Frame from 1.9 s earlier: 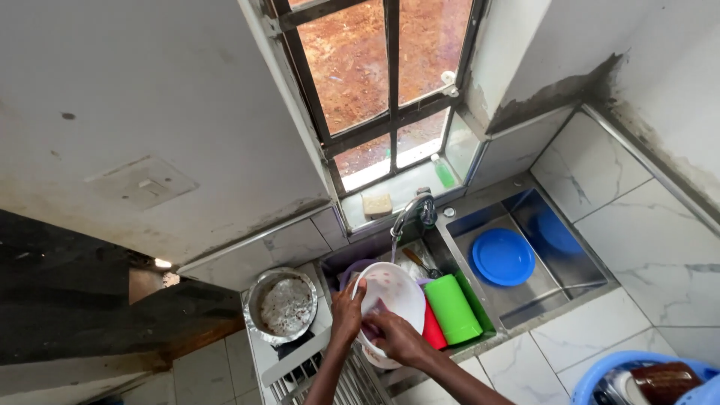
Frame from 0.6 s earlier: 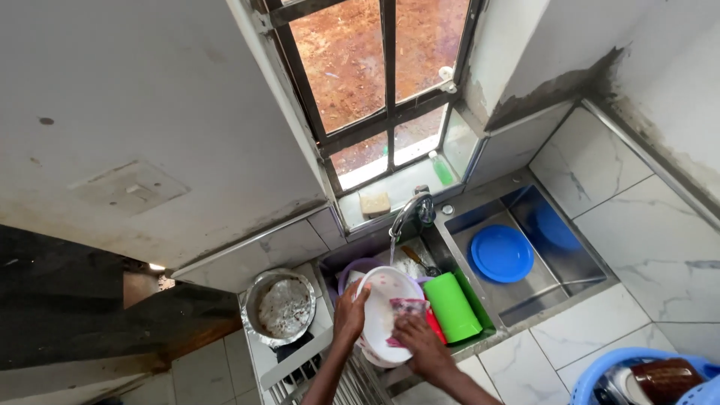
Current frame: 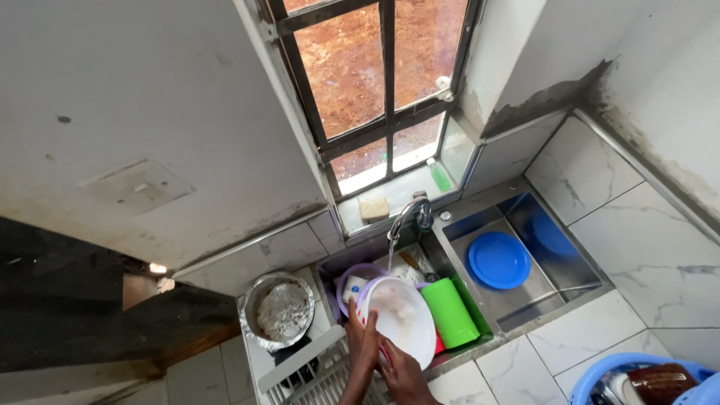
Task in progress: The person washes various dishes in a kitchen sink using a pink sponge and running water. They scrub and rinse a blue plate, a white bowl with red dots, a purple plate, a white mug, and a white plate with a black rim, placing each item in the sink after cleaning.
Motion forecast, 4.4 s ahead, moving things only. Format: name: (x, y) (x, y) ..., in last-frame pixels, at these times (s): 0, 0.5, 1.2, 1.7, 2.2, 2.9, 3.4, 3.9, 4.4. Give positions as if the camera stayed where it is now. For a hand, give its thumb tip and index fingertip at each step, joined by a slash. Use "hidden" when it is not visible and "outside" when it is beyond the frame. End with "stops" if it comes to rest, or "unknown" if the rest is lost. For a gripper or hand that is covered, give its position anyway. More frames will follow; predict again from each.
white bowl with red dots: (397, 321) (386, 328) (401, 305) (414, 319) (401, 339) (411, 288) (405, 294) (418, 313) (432, 319)
pink sponge: (385, 354) (386, 304) (391, 333) (395, 336) (415, 344) (449, 255) (413, 295) (417, 295) hidden
left hand: (373, 309)/(350, 294) (366, 293)/(367, 288) (374, 280)/(369, 279) (395, 285)/(375, 286) (388, 308)/(394, 294) (375, 267)/(393, 272) (402, 289)/(404, 278) (424, 318)/(422, 299) (427, 321)/(429, 324)
right hand: (381, 354)/(374, 336) (388, 337)/(374, 314) (391, 324)/(393, 330) (386, 352)/(383, 338) (409, 361)/(399, 330) (431, 257)/(424, 260) (411, 302)/(401, 283) (416, 298)/(415, 288) (432, 276)/(419, 279)

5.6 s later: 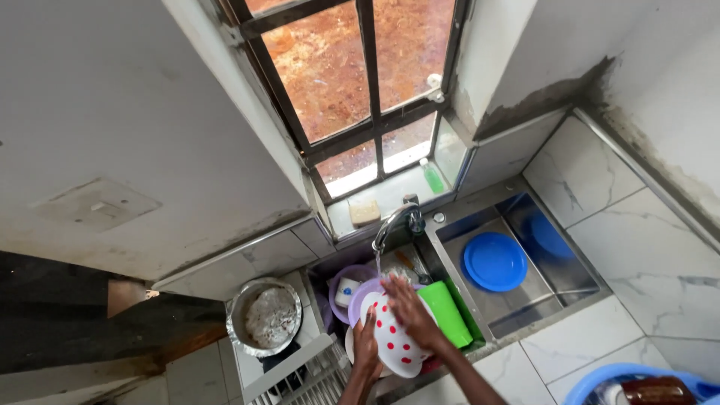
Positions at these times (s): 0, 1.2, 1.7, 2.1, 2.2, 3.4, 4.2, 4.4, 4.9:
white bowl with red dots: (396, 334) (397, 333) (392, 312) (385, 313) (383, 316) (394, 315) (394, 285) stops
pink sponge: (394, 288) (404, 312) (439, 307) (417, 347) (419, 341) (403, 300) (390, 276) (378, 281) (386, 293)
left hand: (371, 309)/(378, 302) (389, 307)/(398, 315) (358, 296)/(361, 291) (358, 322)/(361, 312) (350, 324)/(355, 315) (370, 266)/(378, 277) (366, 271)/(369, 266) (358, 274)/(359, 267) (374, 275)/(364, 261)
right hand: (393, 301)/(385, 282) (397, 298)/(391, 282) (425, 303)/(415, 293) (419, 334)/(408, 326) (420, 323)/(408, 318) (384, 286)/(384, 288) (388, 291)/(384, 262) (385, 311)/(377, 295) (374, 297)/(376, 303)

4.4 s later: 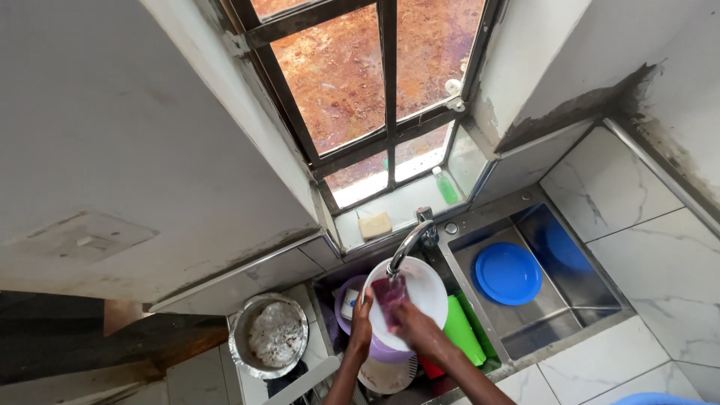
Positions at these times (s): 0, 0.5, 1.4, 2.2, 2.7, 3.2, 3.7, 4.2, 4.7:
white bowl with red dots: (407, 301) (408, 304) (395, 290) (522, 273) (511, 277) stops
pink sponge: (389, 296) (398, 309) (416, 334) (536, 308) (435, 301) (379, 297) (384, 326) (385, 350) (396, 356)
purple plate: (385, 349) (385, 349) (385, 349) (387, 314) (393, 305) (394, 308) (371, 314) (388, 332) (378, 345)
left hand: (370, 289)/(369, 279) (387, 290)/(374, 273) (410, 287)/(376, 275) (374, 343)/(359, 349) (372, 327)/(361, 322) (367, 303)/(367, 296) (346, 298)/(347, 295) (367, 318)/(353, 308) (352, 314)/(349, 306)
right hand: (397, 328)/(388, 310) (384, 311)/(386, 317) (401, 332)/(403, 317) (526, 293)/(530, 295) (442, 296)/(435, 282) (376, 316)/(370, 297) (389, 353)/(373, 329) (385, 363)/(378, 343) (394, 367)/(386, 355)

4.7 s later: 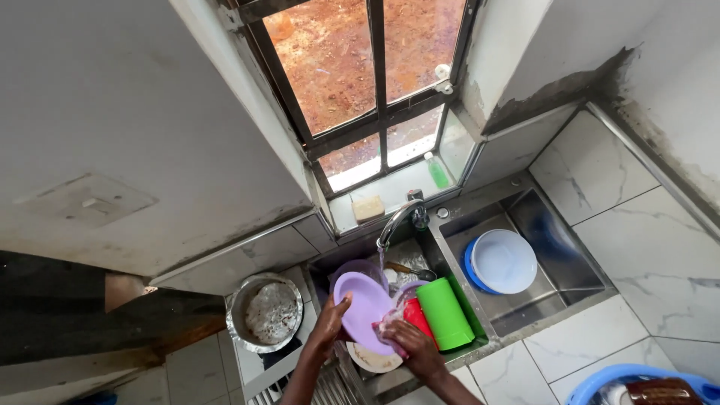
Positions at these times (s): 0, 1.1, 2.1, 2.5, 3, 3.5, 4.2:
pink sponge: (388, 334) (367, 340) (411, 313) (413, 297) (418, 284) hidden hidden
purple plate: (367, 312) (377, 313) (405, 322) (404, 325) (407, 328) (403, 342) (379, 318)
left hand: (346, 294)/(343, 288) (351, 295)/(349, 292) (396, 314)/(406, 310) (404, 332)/(409, 324) (404, 330)/(405, 327) (386, 317)/(394, 310) (354, 318)/(360, 312)
right hand: (387, 344)/(379, 334) (358, 354)/(358, 322) (405, 299)/(407, 297) (412, 284)/(409, 267) (412, 272)/(400, 277) (404, 269)/(414, 295) (388, 306)/(391, 286)

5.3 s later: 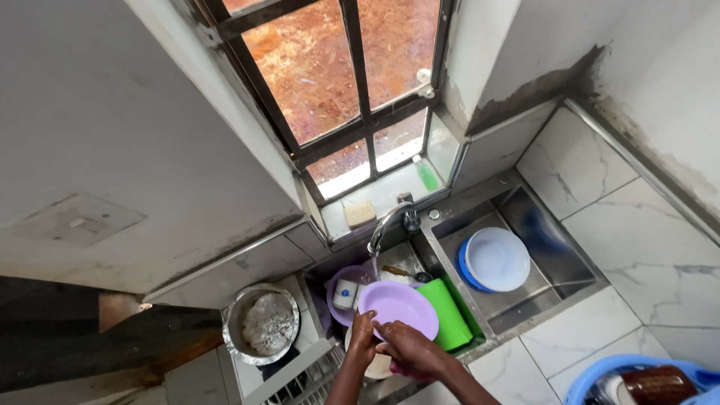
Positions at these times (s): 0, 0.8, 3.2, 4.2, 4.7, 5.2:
pink sponge: (403, 367) (397, 283) (408, 289) (399, 285) (383, 287) (390, 307)
purple plate: (397, 314) (392, 282) (500, 259) stops
beige soap bar: (360, 213) (360, 213) (360, 213) (361, 216) (387, 291) (411, 296)
left hand: (378, 310)/(376, 303) (372, 273)/(373, 268) (429, 386)/(403, 384) (391, 275)/(400, 270) (375, 291)/(390, 286) (379, 297)/(379, 294)
right hand: (384, 354)/(371, 327) (399, 288)/(390, 276) (407, 284)/(419, 262) (371, 222)/(356, 220) (378, 286)/(388, 278) (395, 299)/(393, 287)

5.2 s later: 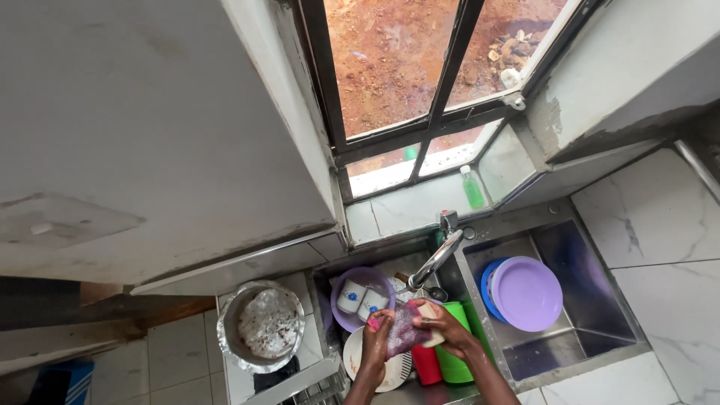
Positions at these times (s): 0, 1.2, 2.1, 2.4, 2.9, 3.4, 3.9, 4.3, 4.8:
pink sponge: (403, 328) (401, 337) (379, 296) (383, 308) (404, 310) (390, 302) (397, 306) (393, 313) (397, 314)
beige soap bar: (430, 323) hidden (394, 220) stops
white mug with blue motif: (372, 305) (372, 305) (366, 307) (366, 316) (376, 290) (380, 290) (383, 287) (379, 292) (384, 302)
left hand: (393, 315)/(392, 310) (385, 323)/(392, 322) (354, 315)/(356, 319) (355, 314)/(359, 314) (371, 275)/(356, 278) (377, 270)/(382, 271) (380, 268)/(385, 272) (374, 279)/(373, 277) (377, 281)/(380, 281)
right hand: (412, 323)/(409, 306) (378, 224)/(369, 202) (369, 300)/(370, 294) (366, 313)/(382, 308) (411, 303)/(408, 295) (387, 315)/(384, 310) (393, 313)/(393, 310) (379, 307)/(381, 304) (374, 319)/(374, 306)

